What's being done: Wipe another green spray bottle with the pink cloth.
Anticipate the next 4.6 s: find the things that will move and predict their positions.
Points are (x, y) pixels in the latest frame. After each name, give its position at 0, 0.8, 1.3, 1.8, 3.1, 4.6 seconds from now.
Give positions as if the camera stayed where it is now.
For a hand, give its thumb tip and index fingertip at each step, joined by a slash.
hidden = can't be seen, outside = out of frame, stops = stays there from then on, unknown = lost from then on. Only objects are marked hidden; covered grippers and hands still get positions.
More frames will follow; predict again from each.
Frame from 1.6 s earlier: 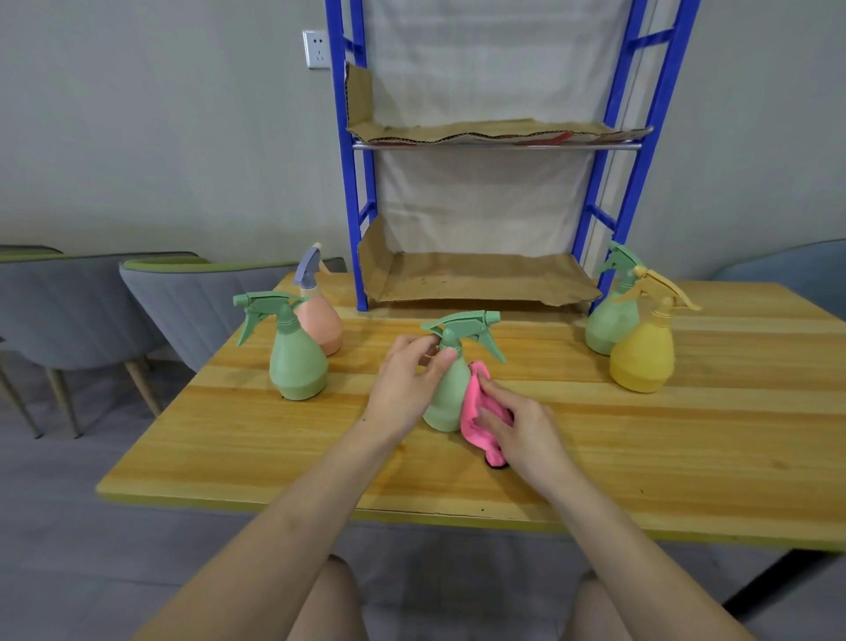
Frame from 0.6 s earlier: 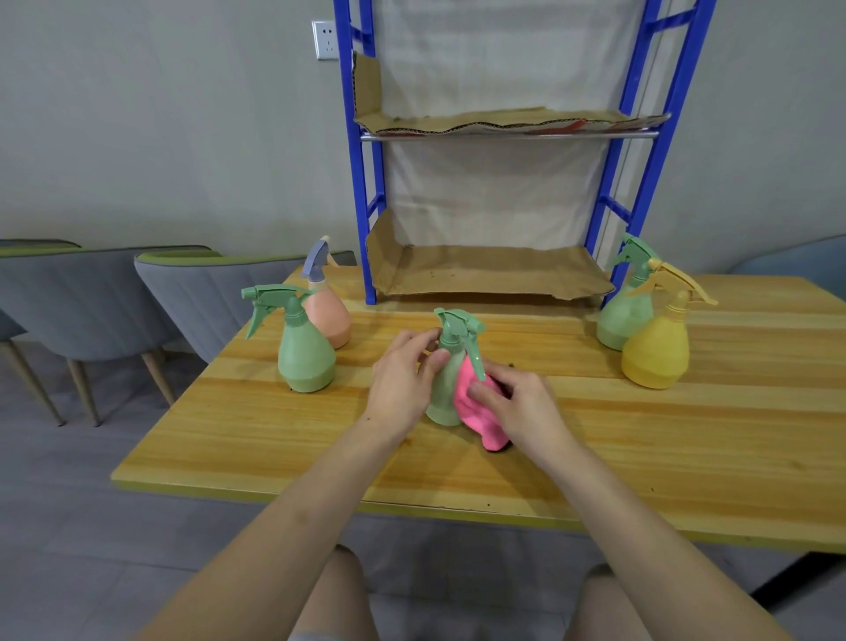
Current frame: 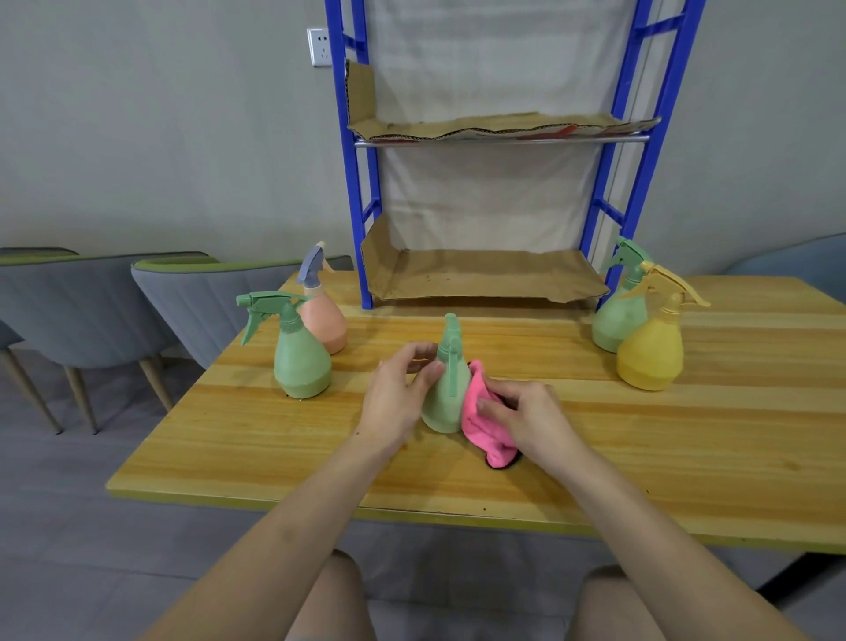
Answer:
green spray bottle: (447, 387) (441, 387) (442, 384) (438, 384) (436, 383) (433, 325)
pink cloth with black trim: (485, 416) (469, 399) (469, 401) (465, 400) (471, 409) (474, 369)
left hand: (438, 363)/(440, 346) (440, 376)/(435, 348) (439, 374)/(435, 348) (431, 372)/(424, 344) (438, 363)/(426, 344) (411, 294)/(429, 309)
right hand: (476, 402)/(474, 379) (455, 381)/(456, 348) (458, 381)/(453, 350) (456, 379)/(453, 348) (466, 387)/(452, 363) (463, 369)/(468, 330)

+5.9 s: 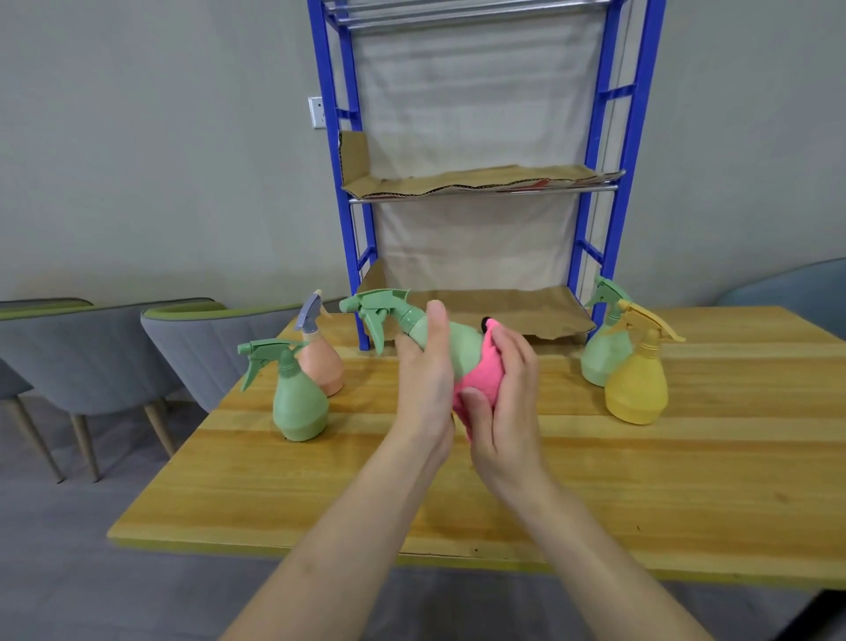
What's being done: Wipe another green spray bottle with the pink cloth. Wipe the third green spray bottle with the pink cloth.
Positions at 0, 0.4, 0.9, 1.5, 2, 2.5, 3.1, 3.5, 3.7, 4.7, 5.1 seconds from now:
green spray bottle: (447, 340) (443, 340) (443, 344) (429, 341) (460, 341) (533, 367) (561, 344) stops
green spray bottle: (299, 398) (299, 398) (299, 398) (299, 398) (299, 398) (299, 398) (299, 398) (299, 398) (299, 398) (301, 396) (383, 407)
pink cloth with black trim: (482, 373) (481, 373) (480, 397) (476, 399) (514, 431) (609, 397) (644, 399) (570, 386) (493, 380) (369, 376) (438, 352)
left hand: (433, 299)/(430, 317) (426, 322)/(437, 329) (434, 324)/(434, 313) (440, 335)/(416, 314) (470, 332)/(443, 311) (542, 356)/(527, 342) (574, 347)/(547, 326) (506, 353)/(500, 339) (427, 356)/(424, 340) (259, 346)/(263, 334) (339, 345)/(347, 331)
right hand: (472, 372)/(492, 325) (479, 364)/(496, 326) (504, 348)/(484, 329) (494, 349)/(480, 336) (515, 391)/(504, 394) (623, 370)/(623, 359) (651, 382)/(653, 364) (575, 369)/(573, 353) (497, 363)/(492, 345) (374, 354)/(358, 340) (441, 329)/(433, 312)

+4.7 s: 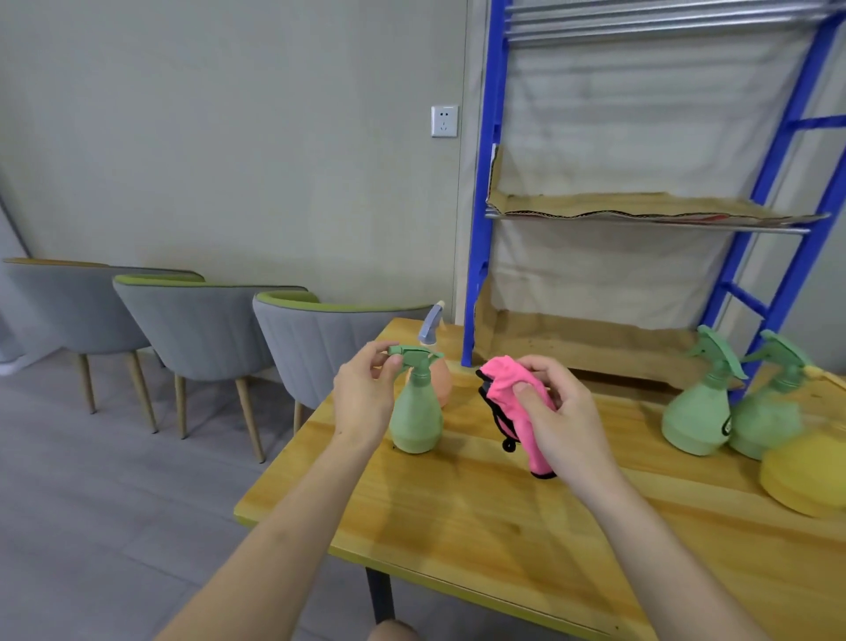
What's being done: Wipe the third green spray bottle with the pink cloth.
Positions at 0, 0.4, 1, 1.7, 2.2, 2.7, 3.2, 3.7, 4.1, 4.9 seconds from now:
green spray bottle: (416, 408) (507, 438) (560, 466) stops
pink cloth with black trim: (516, 407) (597, 395) (610, 381) (602, 406) (596, 411) (623, 426) (632, 419) (579, 417) stops
left hand: (394, 354)/(397, 341) (481, 367)/(493, 355) (535, 397)/(542, 377) (532, 391)/(544, 379) (534, 388)/(543, 374) (531, 393)/(543, 384) (534, 395)/(542, 385) (536, 396)/(544, 390) (534, 393)/(540, 392) (532, 394)/(537, 393)
right hand: (520, 384)/(509, 367) (603, 370)/(597, 351) (604, 350)/(591, 349) (546, 381)/(555, 385) (539, 384)/(544, 388) (566, 394)/(573, 400) (606, 385)/(595, 391) (552, 420)/(550, 396) (561, 410)/(546, 397) (561, 422)/(551, 396)

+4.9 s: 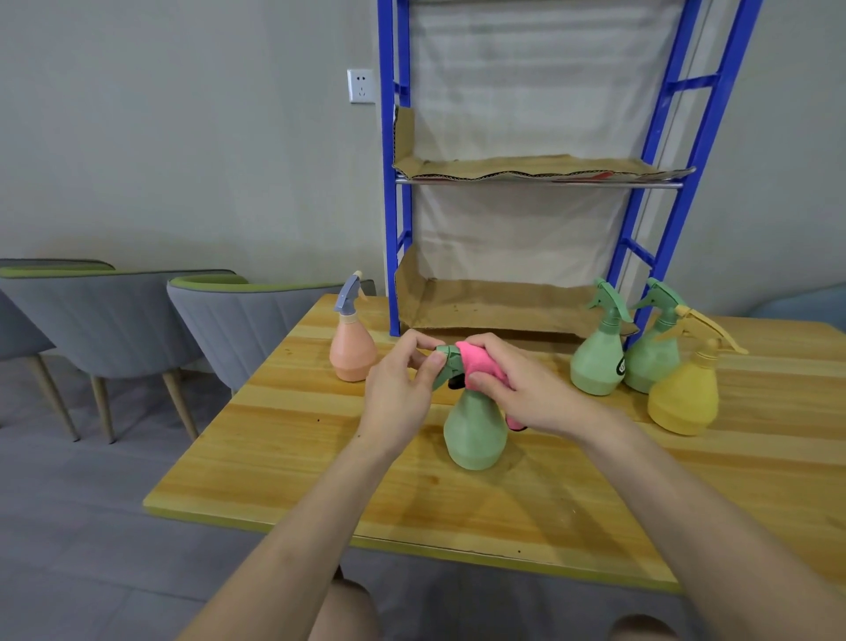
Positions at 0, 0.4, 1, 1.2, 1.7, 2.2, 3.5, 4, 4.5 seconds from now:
pink cloth with black trim: (484, 369) (483, 367) (503, 380) (498, 376) (496, 378) (500, 383) (530, 396) stops
left hand: (439, 352)/(442, 351) (443, 354)/(446, 356) (443, 354)/(444, 356) (444, 356)/(444, 358) (445, 355)/(443, 358) (447, 360)/(447, 364) (439, 339)/(450, 330) (471, 345)/(472, 338) (453, 345)/(472, 346)
right hand: (468, 376)/(459, 352) (462, 375)/(470, 363) (485, 383)/(475, 362) (471, 382)/(483, 369) (471, 384)/(473, 366) (473, 390)/(469, 361) (512, 382)/(513, 361) (523, 360)/(517, 352) (547, 358)/(539, 350)

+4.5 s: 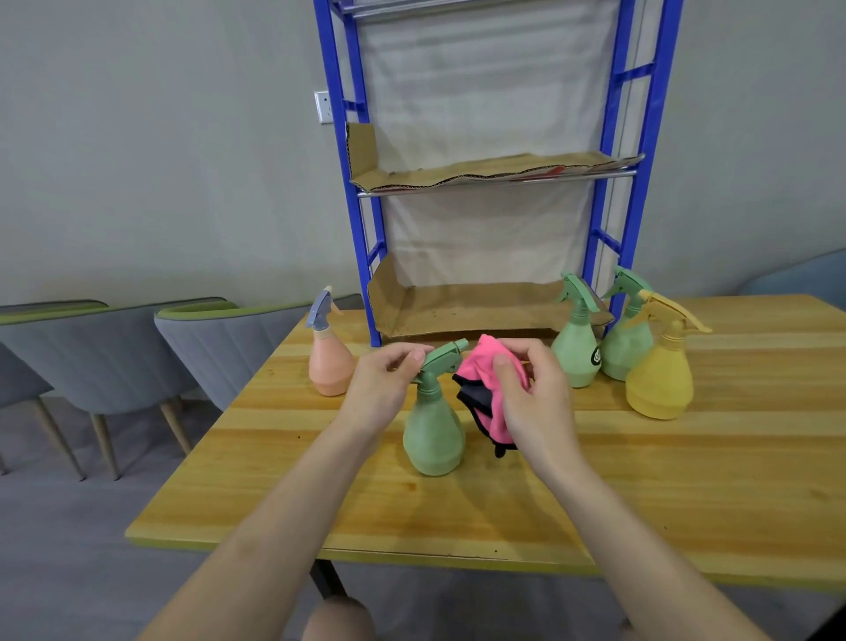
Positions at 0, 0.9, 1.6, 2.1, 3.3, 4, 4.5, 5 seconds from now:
pink cloth with black trim: (489, 389) (461, 399) (463, 413) (460, 418) (475, 430) (493, 398) (479, 401) (481, 397)
left hand: (416, 350)/(435, 349) (429, 359)/(450, 353) (430, 357)/(454, 351) (429, 354)/(450, 349) (432, 356)/(453, 356) (433, 352)/(452, 339) (426, 355)/(440, 348) (428, 353)/(442, 351)
right hand: (505, 354)/(496, 347) (454, 379)/(446, 364) (449, 388)/(447, 390) (451, 391)/(446, 396) (449, 381)/(449, 390) (492, 367)/(482, 351) (471, 372)/(471, 387) (475, 379)/(481, 389)

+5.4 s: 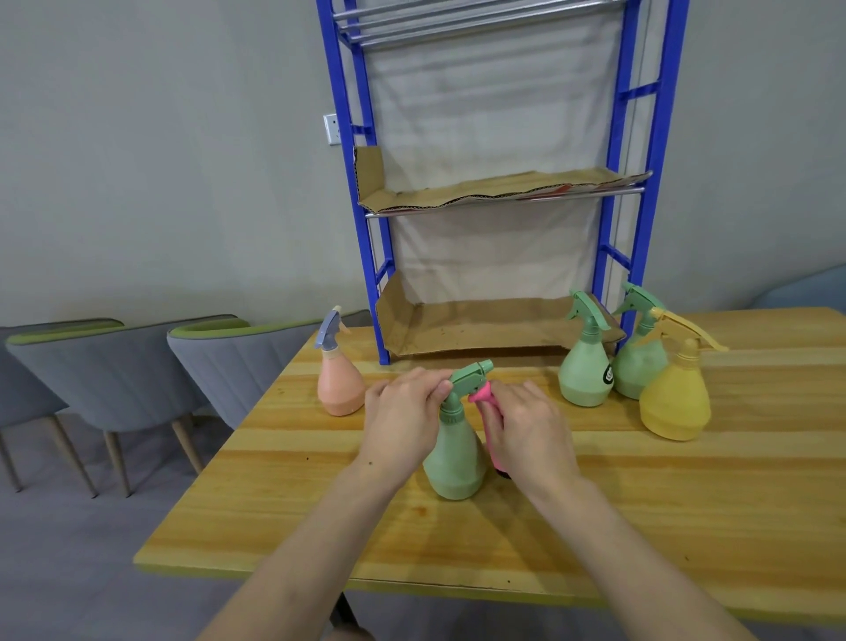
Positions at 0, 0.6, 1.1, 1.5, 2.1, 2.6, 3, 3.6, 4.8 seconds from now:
pink cloth with black trim: (486, 416) (501, 439) (499, 463) (485, 453) (496, 478) (491, 480) (489, 481) (484, 479) (481, 465)
left hand: (440, 376)/(456, 374) (442, 380)/(454, 380) (456, 402)/(434, 374) (467, 416)/(454, 407) (453, 420)/(445, 407) (443, 419)/(445, 404) (441, 418)/(440, 404) (440, 420)/(430, 397) (449, 425)/(441, 400)
right hand: (485, 398)/(486, 401) (497, 407)/(485, 401) (498, 425)/(487, 411) (478, 426)/(468, 403) (483, 441)/(470, 423) (484, 450)/(470, 432) (489, 467)/(473, 458) (482, 466)/(469, 445) (477, 454)/(474, 424)

